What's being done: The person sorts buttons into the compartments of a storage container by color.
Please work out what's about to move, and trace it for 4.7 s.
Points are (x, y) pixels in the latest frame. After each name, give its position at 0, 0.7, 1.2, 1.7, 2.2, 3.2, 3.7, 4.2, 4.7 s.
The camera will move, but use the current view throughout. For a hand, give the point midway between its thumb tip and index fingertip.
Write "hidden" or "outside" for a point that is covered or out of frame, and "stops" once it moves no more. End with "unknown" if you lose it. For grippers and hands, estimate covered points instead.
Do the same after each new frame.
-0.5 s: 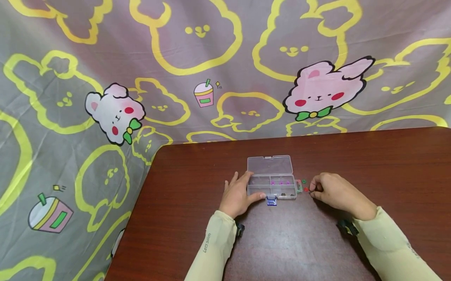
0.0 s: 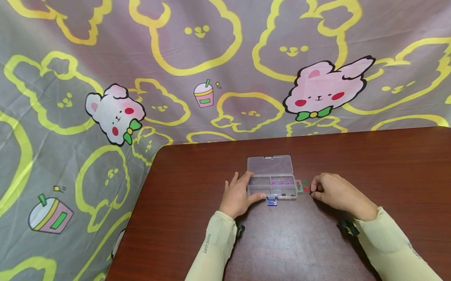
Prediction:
small black button: (310, 192) (309, 192) (310, 190) (309, 189) (307, 186) (297, 185) (292, 186) (288, 187) (284, 188)
right hand: (314, 195) (312, 194) (314, 191) (313, 189) (311, 187) (299, 187) (294, 187) (290, 187) (286, 188)

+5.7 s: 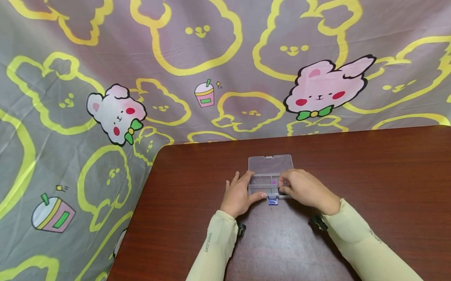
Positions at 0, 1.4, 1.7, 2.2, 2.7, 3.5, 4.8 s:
right hand: (282, 188) (279, 190) (279, 190) (280, 190) (283, 189) (289, 186) (303, 179)

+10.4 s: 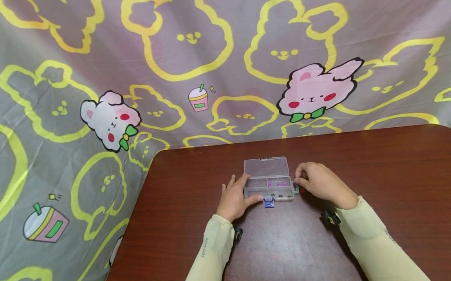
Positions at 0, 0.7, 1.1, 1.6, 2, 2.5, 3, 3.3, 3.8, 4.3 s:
small green button: (295, 179) (288, 179) (283, 180) (276, 180) (271, 181) (266, 181) (263, 182) (263, 183) (264, 184) hidden
right hand: (297, 181) (290, 181) (285, 181) (277, 182) (271, 183) (267, 183) stops

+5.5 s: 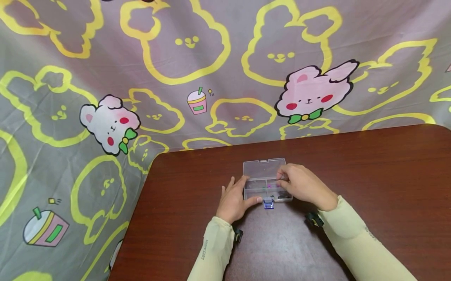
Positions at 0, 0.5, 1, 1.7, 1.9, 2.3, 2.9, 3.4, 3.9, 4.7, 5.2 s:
right hand: (278, 182) (287, 182) (293, 183) (300, 186) (300, 188) (298, 189) (297, 190) (297, 190) (298, 191) (300, 190) (300, 187)

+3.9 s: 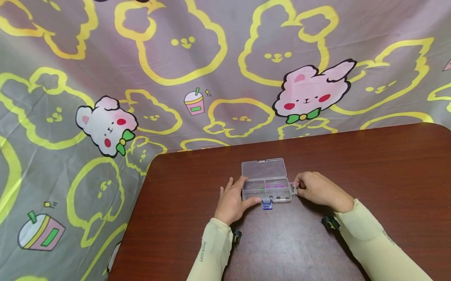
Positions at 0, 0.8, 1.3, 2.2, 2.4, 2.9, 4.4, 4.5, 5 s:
small green button: (297, 187) (297, 188) (297, 185) (292, 181) (290, 181) (284, 180) (267, 181) (266, 181) (262, 182)
right hand: (296, 191) (298, 190) (298, 188) (294, 182) (292, 181) (286, 181) (269, 182) (267, 182) (263, 183)

